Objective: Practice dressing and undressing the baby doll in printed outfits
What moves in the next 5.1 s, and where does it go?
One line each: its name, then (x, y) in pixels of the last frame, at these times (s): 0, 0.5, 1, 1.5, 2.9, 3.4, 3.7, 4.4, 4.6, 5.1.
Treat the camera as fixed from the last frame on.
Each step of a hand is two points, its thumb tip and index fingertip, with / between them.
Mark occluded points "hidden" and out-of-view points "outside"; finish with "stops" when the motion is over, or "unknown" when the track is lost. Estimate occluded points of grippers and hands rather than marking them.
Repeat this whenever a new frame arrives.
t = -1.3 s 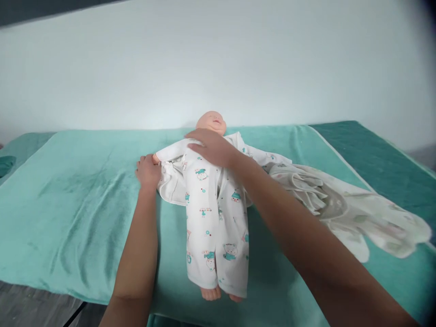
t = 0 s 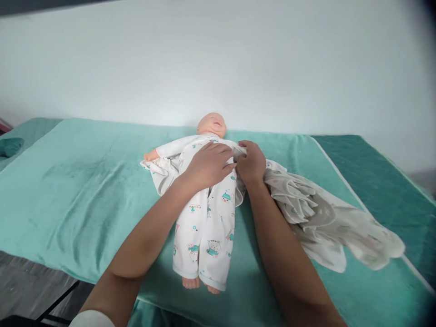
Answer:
baby doll: (208, 169) (203, 167) (197, 166) (184, 160) (194, 163) stops
white baby pants with teal print: (206, 216) (206, 216) (206, 216) (206, 216) (185, 208) (189, 213) (188, 213) (187, 228) (188, 231) (188, 243)
white baby top with teal print: (240, 182) (238, 179) (235, 180) (231, 179) (229, 189) stops
left hand: (234, 165)/(235, 162) (234, 161)/(236, 155) (230, 158)/(232, 157) (212, 142)/(221, 138) (191, 153)/(187, 149) (194, 153)/(191, 156) (196, 156)/(191, 158) (176, 163)/(168, 178) (178, 177)/(171, 180) (169, 187)/(165, 191)
right hand: (243, 157)/(238, 145) (243, 154)/(244, 144) (244, 156)/(243, 152) (251, 159)/(250, 152) (202, 164)/(207, 145) (196, 171)/(206, 155) (200, 163)/(211, 166) (210, 177)/(225, 182) (212, 196)/(224, 187) (215, 197)/(224, 200)

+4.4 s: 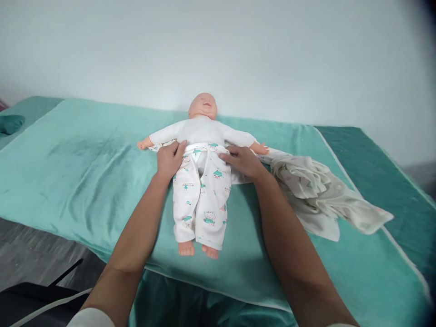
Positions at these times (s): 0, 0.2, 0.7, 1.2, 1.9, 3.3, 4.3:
white baby pants with teal print: (201, 193) (201, 194) (200, 198) (199, 200) (198, 201) (200, 211) (198, 262)
left hand: (186, 141)/(177, 156) (186, 155)/(179, 158) (176, 165)/(172, 168) (179, 175)/(177, 174) (183, 180)/(177, 178) (194, 234)/(188, 209) (157, 304)/(139, 253)
right hand: (218, 156)/(231, 162) (219, 174)/(230, 166) (221, 175)/(230, 177) (218, 182)/(223, 178) (215, 191)/(222, 192) (202, 232)/(215, 218) (226, 248)/(258, 216)

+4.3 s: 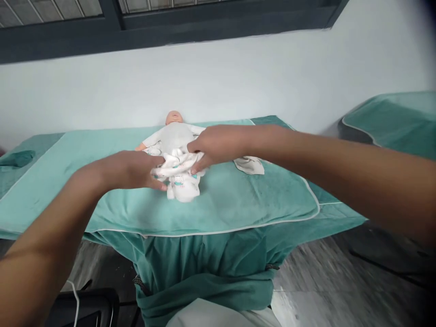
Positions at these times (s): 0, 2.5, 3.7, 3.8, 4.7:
baby doll: (175, 141) (175, 141) (171, 136) (162, 135) (122, 142)
white baby pants with teal print: (180, 173) (160, 154) (146, 169) stops
left hand: (166, 192)/(154, 177) (159, 145)/(153, 142) (167, 132)/(170, 136) (156, 129)/(161, 136) (123, 150)/(125, 148)
right hand: (190, 164)/(202, 152) (156, 123)/(164, 127) (168, 120)/(173, 123) (161, 119)/(166, 121) (160, 124)/(165, 132)

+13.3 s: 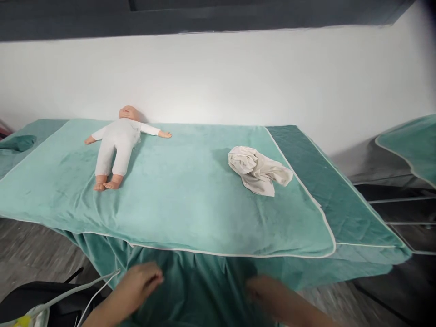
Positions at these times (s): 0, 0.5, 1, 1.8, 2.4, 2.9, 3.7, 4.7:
cream printed baby top: (263, 174) (263, 174) (259, 172) (260, 161) (248, 125) (234, 140) (181, 155) (181, 166)
cream baby pants: (243, 160) (243, 160) (243, 160) (255, 166) (231, 165) (207, 164) (233, 189) (265, 191)
left hand: (163, 280)/(162, 286) (186, 197)/(186, 197) (184, 198)/(184, 200) (230, 171)/(227, 157) (230, 163)/(226, 158) (189, 132)/(188, 140) (158, 123)/(159, 130) (167, 132)/(168, 142)

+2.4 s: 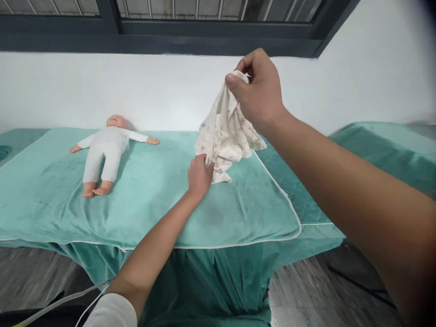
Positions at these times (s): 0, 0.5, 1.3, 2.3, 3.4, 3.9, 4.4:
cream printed baby top: (225, 132) (214, 144) (170, 159) (171, 169) (175, 169) (161, 175) (163, 173)
cream baby pants: (212, 164) (192, 163) (217, 187) (244, 187) (235, 183) (251, 187) (251, 184)
left hand: (213, 164)/(210, 160) (177, 138)/(175, 145) (149, 131)/(150, 136) (157, 138)/(158, 146) (173, 138)/(173, 139) (147, 144)/(148, 147) (155, 143)/(156, 146)
right hand: (230, 79)/(241, 77) (241, 97)/(244, 94) (208, 181)/(202, 174) (239, 186)/(242, 177) (181, 164)/(180, 159) (224, 179)/(225, 176) (210, 177)/(211, 169)

